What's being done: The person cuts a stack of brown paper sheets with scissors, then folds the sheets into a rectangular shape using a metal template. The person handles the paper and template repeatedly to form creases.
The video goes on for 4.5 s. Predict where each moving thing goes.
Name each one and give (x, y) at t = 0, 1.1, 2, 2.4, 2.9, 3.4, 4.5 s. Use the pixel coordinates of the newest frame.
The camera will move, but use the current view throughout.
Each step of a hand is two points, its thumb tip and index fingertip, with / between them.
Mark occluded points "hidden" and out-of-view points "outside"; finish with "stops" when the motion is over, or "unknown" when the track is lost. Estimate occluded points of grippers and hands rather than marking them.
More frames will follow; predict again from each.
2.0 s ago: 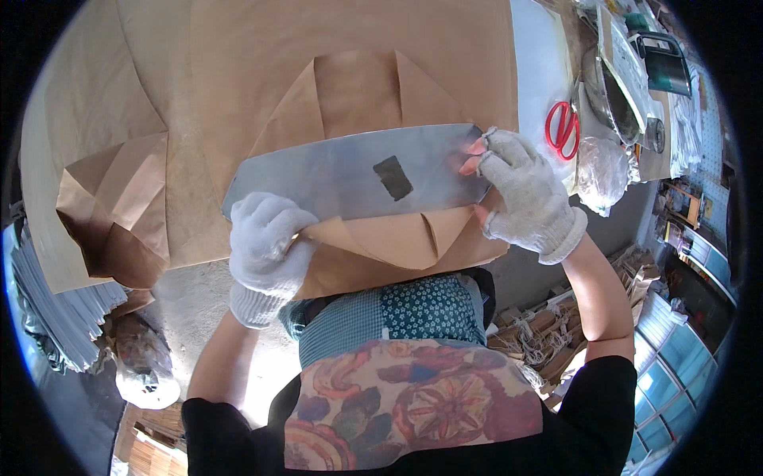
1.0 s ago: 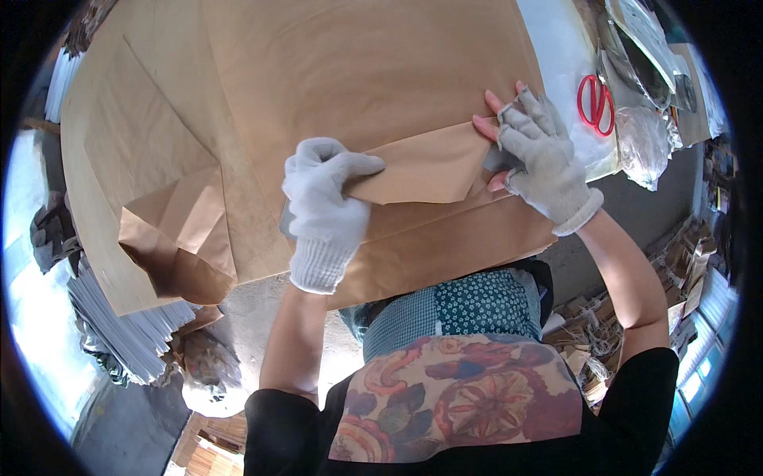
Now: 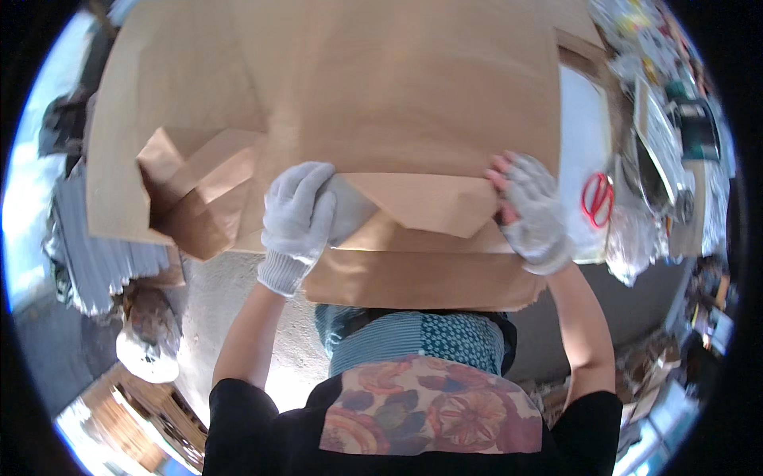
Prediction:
metal template plate: (349, 212) (465, 100) stops
brown paper bag sheet: (423, 137) (202, 134) (197, 112) stops
brown paper bag sheet: hidden (409, 129) (424, 143) stops
left hand: (327, 200)/(324, 171) (141, 202)/(147, 216) (318, 175)/(310, 195) (318, 173)/(310, 194) (394, 180)/(388, 144) (398, 181)/(379, 143) (424, 257)/(442, 237)
right hand: (503, 202)/(493, 172) (556, 228)/(566, 188) (570, 166)/(562, 171) (562, 181)/(562, 173) (554, 167)/(554, 164) (540, 168)/(550, 143) (509, 226)/(513, 217)

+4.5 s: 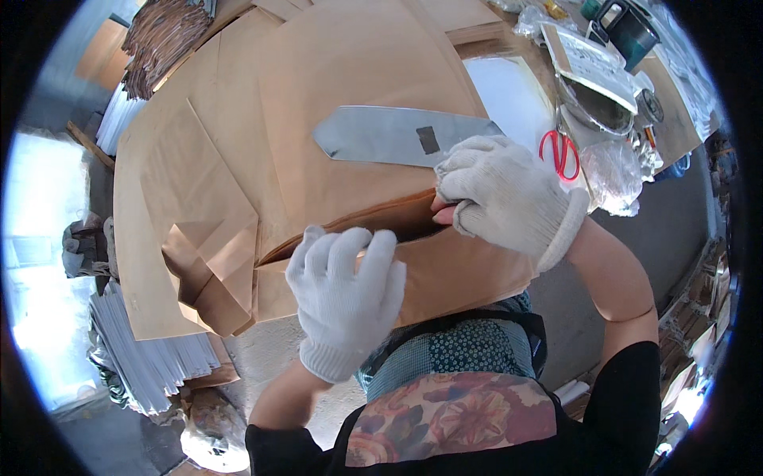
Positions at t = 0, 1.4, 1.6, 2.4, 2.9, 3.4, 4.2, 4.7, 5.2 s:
metal template plate: (403, 134) (403, 134) (403, 134) (403, 134) (403, 134) (457, 112) (409, 245) (405, 240) (405, 213)
brown paper bag sheet: (381, 184) (414, 221) (410, 230) (391, 212) (399, 192) (384, 179) (387, 194) (396, 185) (396, 186)
left hand: (390, 266)/(390, 243) (425, 180)/(405, 184) (423, 180)/(402, 183) (356, 242)/(328, 209) (394, 202)/(364, 162) (368, 270)/(343, 235) (337, 297)/(335, 280) (376, 299)/(374, 286) (369, 246)/(349, 210)
right hand: (455, 215)/(456, 206) (463, 284)/(448, 256) (461, 268)/(452, 227) (428, 307)/(408, 297) (433, 277)/(416, 268) (555, 131)/(553, 124) (504, 199)/(506, 184) (503, 235)/(490, 208) (479, 233)/(457, 179)

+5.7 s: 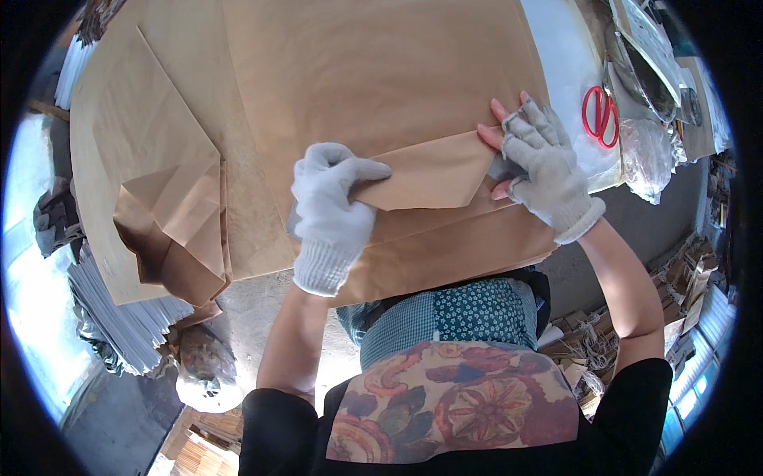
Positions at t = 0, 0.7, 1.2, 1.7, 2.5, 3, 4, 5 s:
metal template plate: (501, 169) (522, 164) (410, 184) (447, 39) (424, 41) stops
brown paper bag sheet: (393, 119) (395, 102) (378, 96) (221, 199) (157, 170) stops
brown paper bag sheet: hidden hidden hidden hidden (392, 110) (390, 109) (393, 108) (408, 160)
left hand: (361, 194)/(381, 173) (396, 175)/(385, 140) (271, 247)/(284, 223) (143, 250)/(157, 249) (206, 249)/(194, 233) (288, 181)/(288, 206) (340, 136)/(324, 126) (445, 303)/(426, 297)
right hand: (500, 184)/(484, 131) (408, 158)/(395, 122) (530, 172)/(524, 123) (584, 55)/(578, 45) (576, 235)/(572, 221) (574, 92)/(568, 90) (467, 101)/(469, 66) (495, 183)/(497, 164)

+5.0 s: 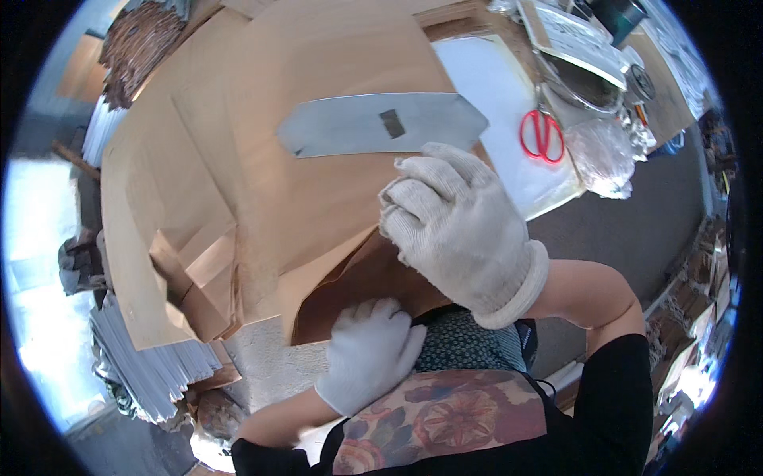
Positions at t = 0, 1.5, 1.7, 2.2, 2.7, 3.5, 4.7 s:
metal template plate: (381, 123) (381, 123) (381, 123) (381, 123) (381, 123) (407, 225) (374, 231)
brown paper bag sheet: (352, 208) (382, 220) (356, 204) (362, 203) (362, 173) (352, 176) (365, 179)
left hand: (410, 326)/(394, 323) (376, 162)/(359, 154) (280, 216)/(296, 190) (329, 234)/(302, 203) (367, 192)/(334, 154) (326, 289)/(307, 261) (359, 283)/(349, 271)
right hand: (404, 210)/(400, 195) (432, 232)/(428, 178) (424, 227)/(414, 170) (411, 301)/(390, 294) (389, 238)/(379, 228) (503, 170)/(500, 154) (472, 233)/(463, 204)

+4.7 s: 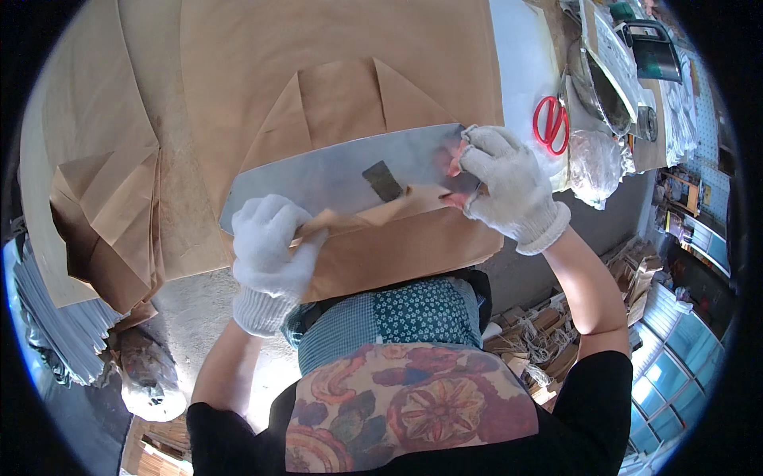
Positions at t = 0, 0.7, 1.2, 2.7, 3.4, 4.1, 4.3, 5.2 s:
metal template plate: (346, 176) (445, 165) (385, 40) stops
brown paper bag sheet: (352, 107) (337, 106) (341, 103) (89, 162) (89, 154) stops
brown paper bag sheet: hidden hidden hidden (161, 196) (161, 196) (238, 163) (272, 109) (294, 76)
left hand: (315, 239)/(307, 225) (289, 184)/(310, 156) (330, 201)/(323, 165) (48, 264)/(63, 261) (220, 254)/(230, 238) (226, 234)/(229, 217) (222, 171)/(222, 198) (296, 127)/(273, 114)
right hand: (460, 202)/(462, 168) (447, 180)/(432, 123) (378, 169)/(357, 136) (539, 89)/(545, 65) (507, 235)/(496, 217) (557, 136)/(556, 133) (519, 100)/(516, 94) (339, 124)/(334, 85)

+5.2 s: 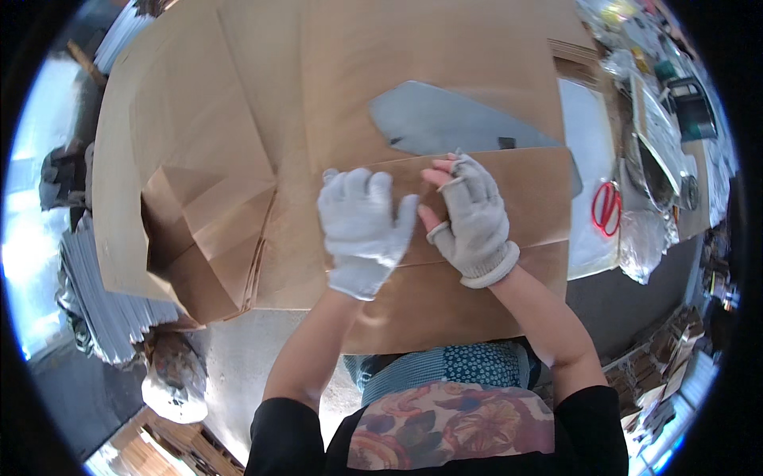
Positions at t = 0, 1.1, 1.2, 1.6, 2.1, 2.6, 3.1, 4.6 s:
metal template plate: (471, 123) (471, 123) (471, 123) (471, 123) (471, 123) (471, 123) (471, 123) (515, 169)
brown paper bag sheet: (435, 178) (525, 262) (519, 258) (536, 232) (519, 239) (497, 245) (452, 227) (425, 227)
left hand: (405, 201)/(389, 189) (461, 346)/(466, 320) (457, 352)/(457, 326) (497, 256)/(499, 234) (491, 206)/(465, 205) (487, 191)/(454, 183) (362, 236)/(357, 190) (376, 284)/(362, 243)
right hand: (442, 206)/(443, 174) (511, 275)/(518, 255) (523, 275)/(529, 254) (566, 243)/(563, 230) (515, 277)/(534, 238) (478, 314)/(473, 282) (470, 248)/(483, 185) (616, 209)/(620, 188)

